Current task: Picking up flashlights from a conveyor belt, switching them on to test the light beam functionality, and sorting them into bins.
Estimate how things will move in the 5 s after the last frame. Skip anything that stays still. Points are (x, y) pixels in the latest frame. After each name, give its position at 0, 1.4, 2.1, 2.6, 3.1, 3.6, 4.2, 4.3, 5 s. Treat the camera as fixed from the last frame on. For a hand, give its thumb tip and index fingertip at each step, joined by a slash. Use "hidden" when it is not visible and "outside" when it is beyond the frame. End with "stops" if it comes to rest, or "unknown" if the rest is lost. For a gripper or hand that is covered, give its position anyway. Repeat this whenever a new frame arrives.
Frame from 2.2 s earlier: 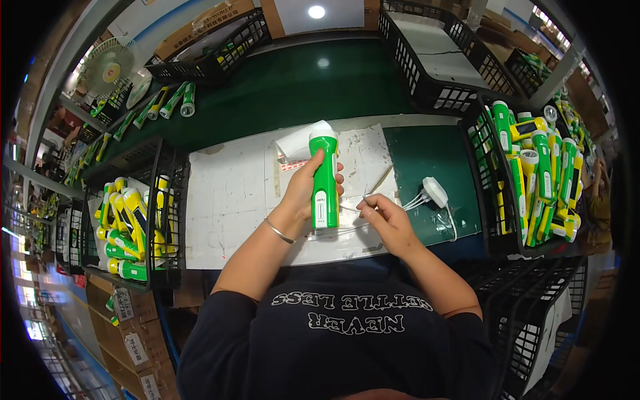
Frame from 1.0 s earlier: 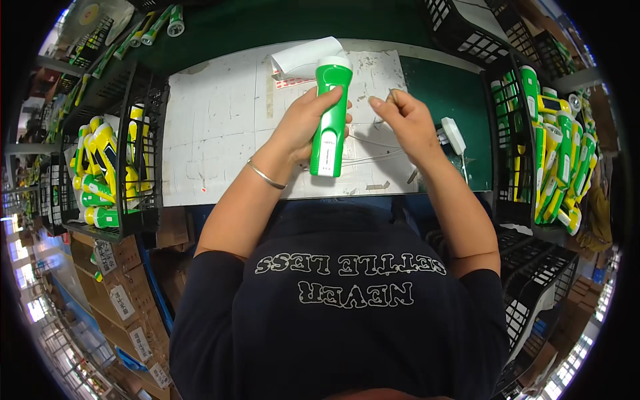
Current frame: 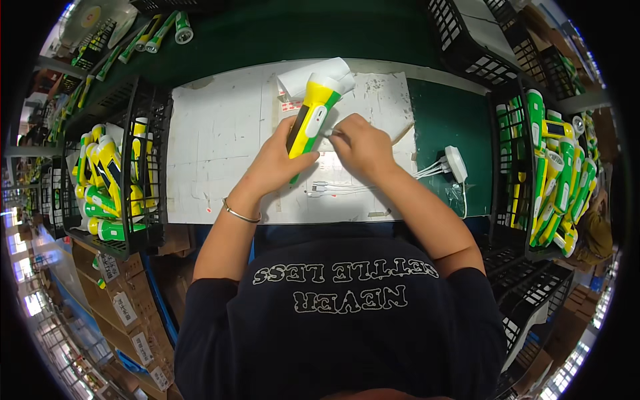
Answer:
green and yellow flashlight: (312, 122) (91, 154) (109, 169) stops
green and yellow flashlight: (183, 26) (183, 26) (186, 20) (188, 24) (332, 122) (333, 126) (340, 139) (329, 134) (322, 137)
white charging cable: (335, 137) (348, 146) stops
thin metal pick tool: hidden (375, 152) hidden hidden hidden hidden hidden hidden (369, 115)
left hand: (314, 158)/(302, 123) (110, 156)/(97, 158) (216, 32)/(200, 23) (172, 31)/(138, 27) (302, 76)/(327, 72) (327, 96)/(346, 103) (336, 103)/(351, 105) (318, 94)/(340, 99) (320, 100)/(339, 110)
right hand: (335, 138)/(339, 132) (357, 154)/(359, 139) (344, 174)/(343, 162) (343, 156)/(341, 145) (352, 182)/(336, 166) (330, 192)/(330, 180) (351, 168)/(362, 168) (345, 195)/(358, 194) (345, 123)/(371, 138)

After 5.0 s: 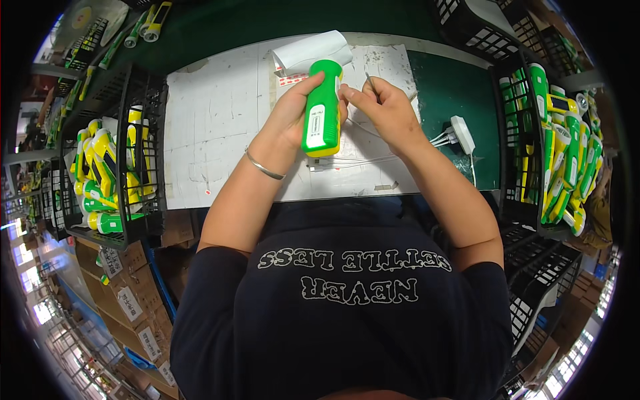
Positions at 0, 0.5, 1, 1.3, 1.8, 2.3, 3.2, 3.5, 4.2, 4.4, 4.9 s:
green and yellow flashlight: (322, 108) (338, 118) (294, 103) (297, 100) (322, 97) (325, 94) (107, 155) stops
green and yellow flashlight: (157, 21) (157, 21) (157, 21) (157, 21) (157, 21) (157, 21) (157, 21) (157, 21) (167, 17) (170, 18) (274, 46)
white charging cable: (358, 125) (358, 125) (358, 125) (336, 101) (351, 99) (352, 98) (337, 123) stops
thin metal pick tool: (370, 83) hidden hidden hidden (370, 86) (371, 89) (335, 151) (335, 157) (341, 152) hidden hidden
left hand: (318, 71)/(338, 81) (313, 141)/(324, 107) (300, 135)/(292, 103) (305, 127)/(289, 101) (323, 124)/(309, 87) (328, 122)/(312, 81) (159, 44)/(138, 30) (187, 30)/(168, 20) (185, 32)/(173, 20) (182, 30)/(170, 18) (249, 19)/(281, 25)
right hand: (345, 92)/(374, 107) (376, 135)/(366, 86) (344, 103)/(351, 82) (336, 105)/(340, 101) (351, 101)/(353, 103) (353, 98)/(355, 102) (323, 155)/(323, 142) (329, 162)/(327, 148) (331, 154)/(329, 146) (331, 157)/(330, 147) (342, 141)/(340, 131)

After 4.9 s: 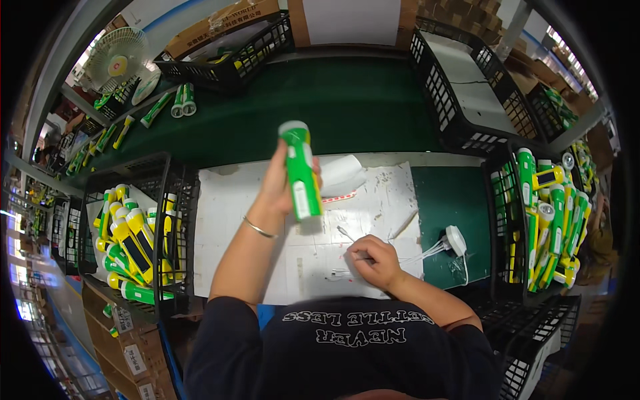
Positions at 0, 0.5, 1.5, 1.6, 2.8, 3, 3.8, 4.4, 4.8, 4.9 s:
green and yellow flashlight: (301, 170) (345, 218) (345, 229) (342, 229) (322, 234) (325, 228) (294, 205) (125, 224) (100, 222) (102, 216)
white charging cable: (345, 233) (345, 233) hidden hidden (348, 228) (349, 224) (358, 236) (349, 230) stops
left hand: (280, 139)/(307, 149) (340, 189)/(356, 196) (340, 198)/(353, 203) (340, 199)/(353, 204) (326, 255)/(318, 223) (332, 249)/(319, 218) (301, 225)/(278, 194) (148, 236)/(107, 213) (120, 230)/(91, 219) (123, 226)/(95, 214)
right hand: (355, 257)/(354, 250) (378, 267)/(377, 259) (350, 240)/(376, 245) (350, 235)/(377, 241) (347, 232)/(351, 219) (352, 229)/(356, 228) (362, 239)/(368, 240) (348, 244)/(346, 235) (342, 256)/(341, 245) (342, 255)/(341, 243)

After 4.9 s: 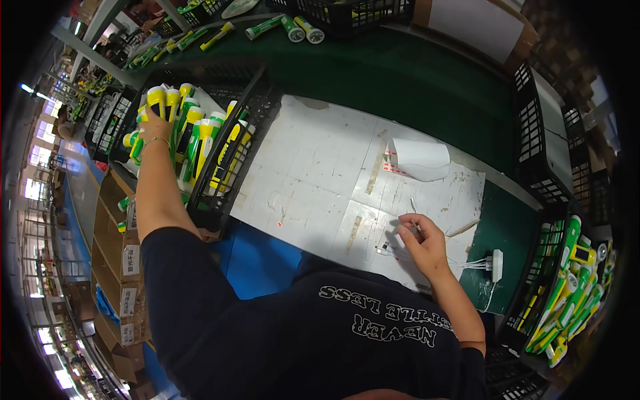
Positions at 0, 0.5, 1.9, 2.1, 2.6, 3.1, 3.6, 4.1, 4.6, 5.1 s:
green and yellow flashlight: (308, 29) (308, 29) (418, 186) (424, 204) (420, 204) (422, 212) (414, 207) (426, 221) (410, 224) (395, 203)
thin metal pick tool: hidden hidden (437, 252) hidden hidden hidden (438, 203) hidden hidden hidden
left hand: (176, 125)/(150, 105) (201, 112)/(184, 87) (422, 152)/(433, 167) (433, 176)/(441, 192) (428, 174)/(437, 188) (424, 173)/(437, 190) (422, 178)/(430, 192) (417, 232)/(431, 202) (373, 234)/(389, 213) (397, 227)/(396, 185)
right hand: (400, 231)/(402, 220) (381, 235)/(382, 224) (425, 247)/(426, 241) (434, 259)/(436, 254) (438, 252)/(436, 246) (413, 260)/(422, 260) (419, 209)/(433, 223) (442, 234)/(448, 198) (431, 245)/(439, 203) (420, 212)/(420, 209)

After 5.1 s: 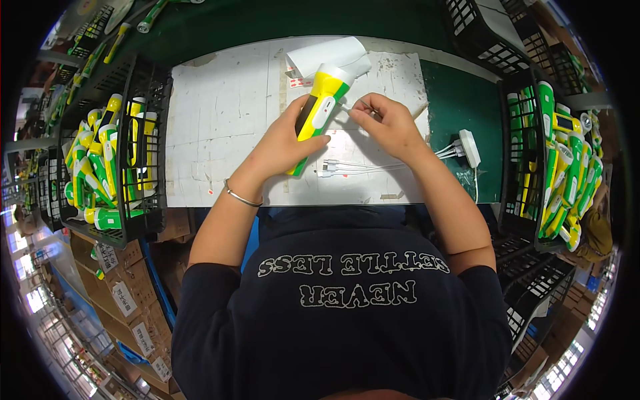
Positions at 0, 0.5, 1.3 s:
green and yellow flashlight: (316, 116) (339, 101) (63, 175)
thin metal pick tool: hidden (374, 104) (371, 131)
left hand: (329, 141)/(313, 98) (338, 133)/(325, 83) (69, 169)/(54, 173)
right hand: (351, 115)/(352, 113) (362, 113)/(366, 121) (351, 136)/(355, 117)

